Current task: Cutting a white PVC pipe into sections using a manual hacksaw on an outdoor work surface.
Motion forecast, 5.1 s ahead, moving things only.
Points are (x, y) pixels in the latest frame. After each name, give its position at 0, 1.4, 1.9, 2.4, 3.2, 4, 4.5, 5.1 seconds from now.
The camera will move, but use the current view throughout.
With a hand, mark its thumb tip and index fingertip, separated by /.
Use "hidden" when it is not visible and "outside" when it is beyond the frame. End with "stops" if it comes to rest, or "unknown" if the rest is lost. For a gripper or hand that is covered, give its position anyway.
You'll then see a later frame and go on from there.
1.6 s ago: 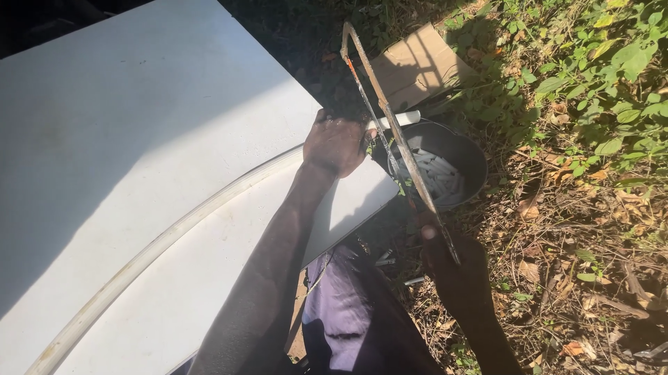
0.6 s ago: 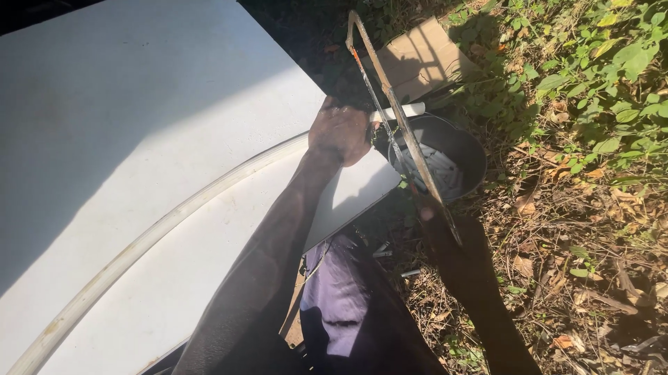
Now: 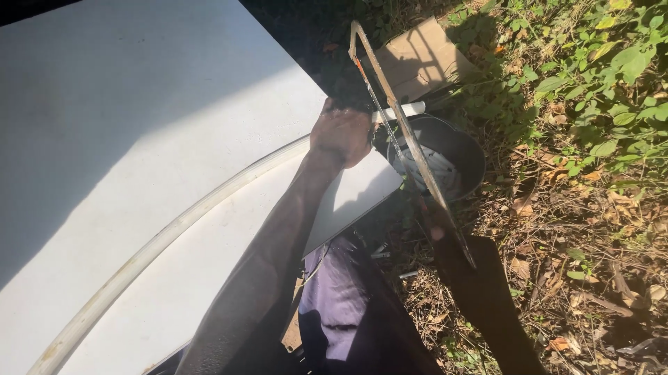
rusty metal hacksaw: (411, 144) (425, 154) (429, 159) (404, 131) (417, 162) (397, 141) (397, 135) (395, 151)
long curved white PVC pipe: (209, 201) (210, 204) (210, 199) (212, 201) (224, 199) (215, 183) (212, 182) (199, 182)
left hand: (367, 134)/(363, 141) (363, 130)/(357, 143) (374, 123)/(359, 136) (377, 124)/(359, 137) (378, 122)/(357, 140) (364, 129)/(364, 130) (371, 122)/(359, 136) (369, 123)/(361, 130)
right hand: (435, 224)/(442, 264) (453, 244)/(465, 271) (445, 251)/(451, 278) (433, 230)/(435, 209) (455, 263)/(443, 251) (412, 237)/(405, 223) (403, 224)/(389, 225) (407, 243)/(390, 264)

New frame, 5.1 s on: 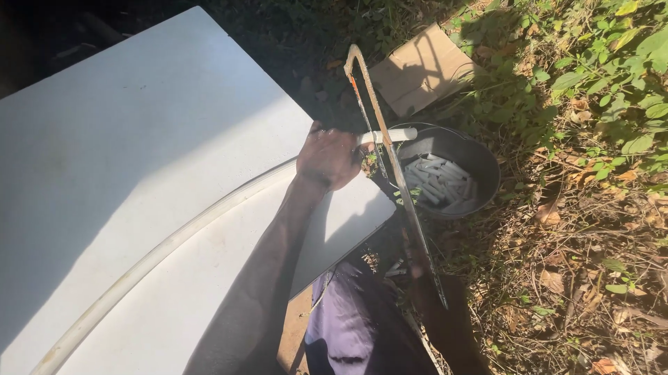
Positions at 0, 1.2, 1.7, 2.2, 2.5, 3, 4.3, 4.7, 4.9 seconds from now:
rusty metal hacksaw: (398, 174) (419, 133) (412, 85) (415, 81) (472, 71) (528, 133) (410, 173) stops
long curved white PVC pipe: (204, 220) (192, 225) (186, 226) (204, 232) (193, 227) (192, 228) (223, 229) stops
short white PVC pipe piece: hidden hidden hidden (400, 156) (463, 131) hidden hidden hidden hidden
left hand: (367, 148)/(361, 154) (364, 152)/(361, 156) (368, 151)/(366, 146) (368, 147)/(366, 148) (368, 149)/(365, 153) (379, 148)/(367, 153) (374, 149)/(354, 172) (369, 142)/(364, 154) (371, 140)/(364, 152)
right hand: (415, 271)/(400, 292) (446, 182)/(433, 234) (387, 168)/(399, 141) (391, 161)/(398, 149) (460, 139)/(466, 125) (521, 209)/(517, 205) (445, 265)/(455, 312) (440, 272)/(451, 314) (441, 271)/(450, 309)

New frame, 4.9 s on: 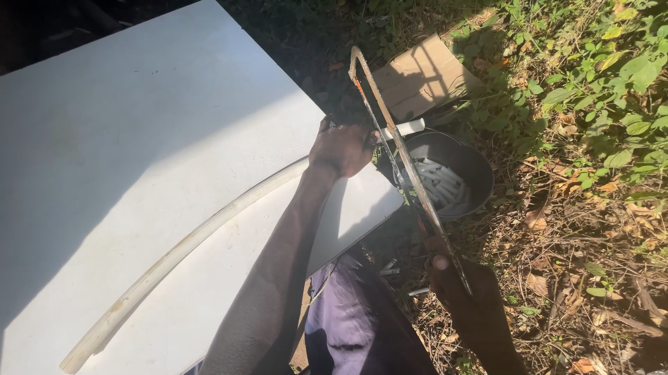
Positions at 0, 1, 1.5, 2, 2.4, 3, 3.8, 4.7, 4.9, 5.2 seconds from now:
rusty metal hacksaw: (408, 167) (414, 167) (417, 173) (408, 153) (406, 142) (418, 168) (414, 146) (411, 139) (420, 158) (410, 131)
long curved white PVC pipe: (224, 215) (228, 214) (227, 215) (228, 209) (237, 214) (234, 210) stops
left hand: (375, 135)/(367, 147) (371, 141)/(376, 143) (376, 138)/(371, 148) (380, 141)/(361, 161) (374, 159)/(371, 162) (371, 153)/(365, 157) (383, 146)/(367, 154) (386, 143)/(365, 151) (385, 144)/(365, 154) (379, 149)/(365, 156)
right hand: (439, 259)/(445, 295) (439, 260)/(451, 296) (446, 273)/(438, 261) (432, 249)/(423, 230) (416, 241)/(420, 235) (446, 244)/(446, 289) (449, 226)/(439, 249) (437, 215)/(441, 253) (446, 240)/(463, 270) (434, 221)/(440, 212)

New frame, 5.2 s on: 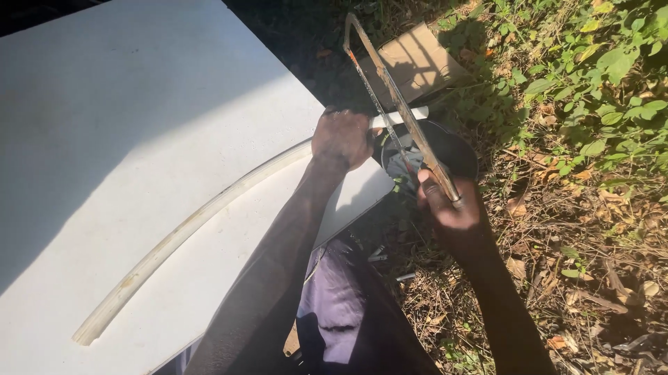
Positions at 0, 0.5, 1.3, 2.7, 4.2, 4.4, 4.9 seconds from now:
rusty metal hacksaw: (407, 117) (406, 121) (407, 129) (410, 141) (407, 162) (400, 130) (398, 118)
right hand: (428, 205)/(435, 196) (434, 196)/(430, 221) (429, 202)/(444, 244) (430, 217)/(441, 261) (420, 257)/(420, 261) (414, 218)/(412, 250) (412, 210)/(407, 238)

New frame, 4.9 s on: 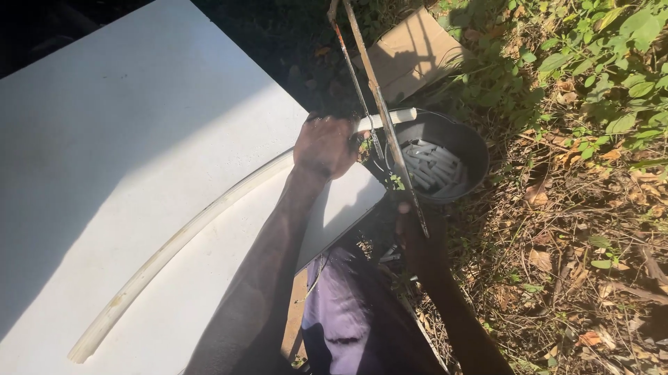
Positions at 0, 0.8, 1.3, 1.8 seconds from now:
rusty metal hacksaw: (385, 118) (393, 133) (392, 122) (406, 132)
right hand: (407, 215)/(405, 244) (411, 238)/(408, 268) (406, 218)/(409, 251) (425, 213)/(424, 233)

